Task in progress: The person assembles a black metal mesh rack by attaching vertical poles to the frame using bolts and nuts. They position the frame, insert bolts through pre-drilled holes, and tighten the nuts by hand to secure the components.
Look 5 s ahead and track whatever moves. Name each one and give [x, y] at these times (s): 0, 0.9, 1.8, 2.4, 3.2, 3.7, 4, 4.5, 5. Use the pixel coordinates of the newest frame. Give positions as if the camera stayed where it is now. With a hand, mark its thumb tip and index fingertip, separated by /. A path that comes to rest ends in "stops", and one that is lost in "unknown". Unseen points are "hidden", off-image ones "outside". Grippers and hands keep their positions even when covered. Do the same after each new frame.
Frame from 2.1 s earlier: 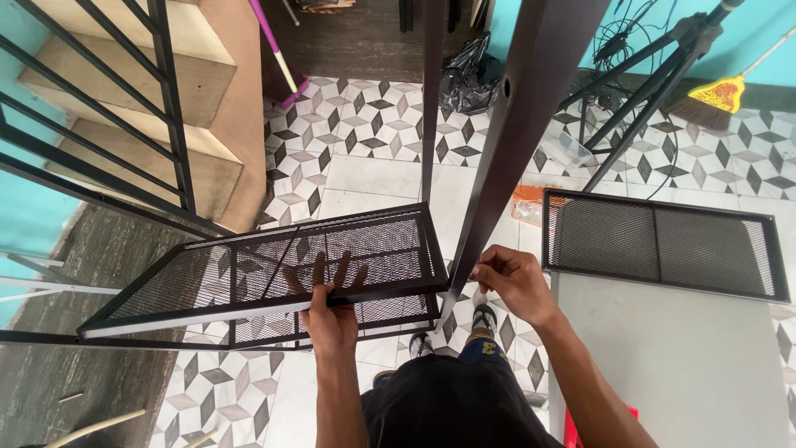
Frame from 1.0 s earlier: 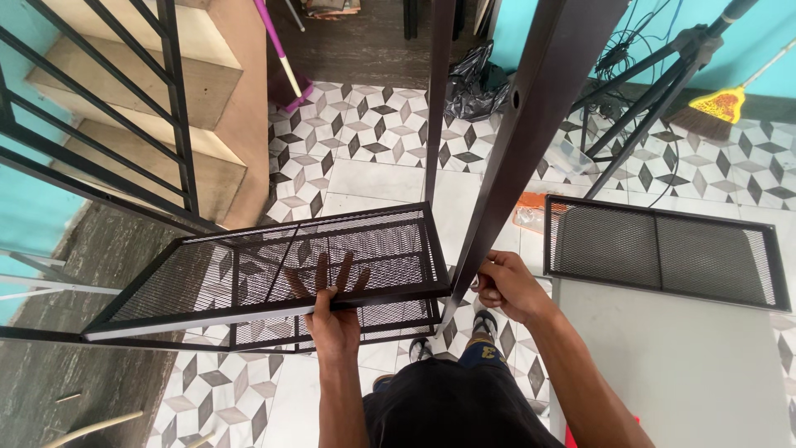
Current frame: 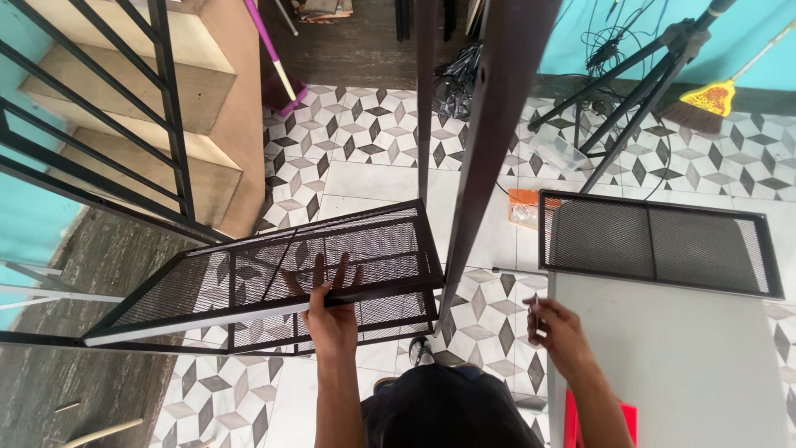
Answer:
black metal mesh shelf: [286, 271] [289, 240] [289, 240] [289, 240] [303, 250] [312, 251] [318, 252] [325, 256] [311, 262]
small black bolt: hidden hidden hidden [590, 413] hidden hidden hidden hidden [498, 265]
left hand: [325, 285]/[322, 288] [467, 352]/[467, 326] [519, 416]/[525, 399] [372, 400]/[379, 379] [59, 337]/[34, 315] [78, 345]/[80, 329] [103, 356]/[94, 340] [291, 376]/[295, 356] [374, 226]/[386, 220]
right hand: [536, 307]/[525, 305] [604, 441]/[602, 438] [594, 442]/[600, 435] [593, 420]/[586, 413] [466, 295]/[461, 293] [469, 280]/[465, 277] [472, 270]/[468, 269] [480, 260]/[478, 254] [483, 261]/[482, 254]

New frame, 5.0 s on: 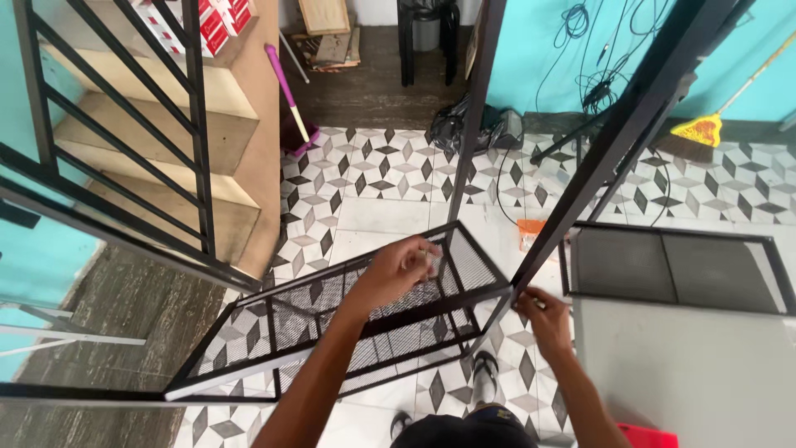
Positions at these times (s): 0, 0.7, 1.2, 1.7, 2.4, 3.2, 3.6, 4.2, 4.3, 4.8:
black metal mesh shelf: [342, 305] [310, 317] [313, 310] [324, 301] [328, 301] [304, 304] [300, 304] [317, 310] [320, 309] [327, 309]
small black bolt: [537, 301] [520, 298] [524, 302] [507, 259] [481, 193] [464, 189] [470, 183] [470, 194] [471, 193] [477, 199]
left hand: [429, 264]/[438, 259] [473, 231]/[444, 202] [466, 214]/[451, 197] [470, 211]/[452, 192] [472, 209]/[456, 190] [467, 197]/[453, 184] [476, 205]/[460, 189] [469, 208]/[452, 192] [470, 210]/[453, 193] [478, 214]/[456, 201]
right hand: [522, 297]/[519, 290] [506, 296]/[497, 296] [510, 302]/[501, 301] [510, 280]/[500, 275] [488, 190]/[481, 183] [478, 190]/[472, 183] [479, 183]/[473, 179] [474, 194]/[470, 188] [477, 194]/[471, 187] [484, 191]/[479, 188]

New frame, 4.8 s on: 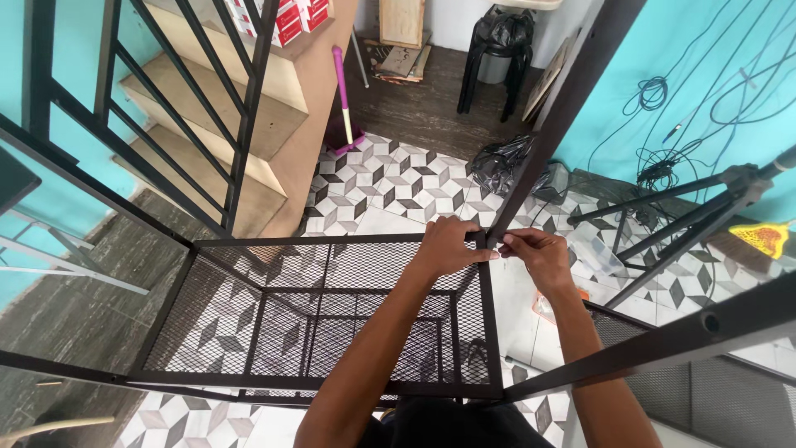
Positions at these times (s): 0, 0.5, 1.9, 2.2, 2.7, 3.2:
right hand: [510, 238]/[506, 233] [510, 242]/[507, 236] [507, 244]/[502, 243] [505, 233]/[493, 242] [509, 232]/[497, 247] [516, 235]/[503, 245]

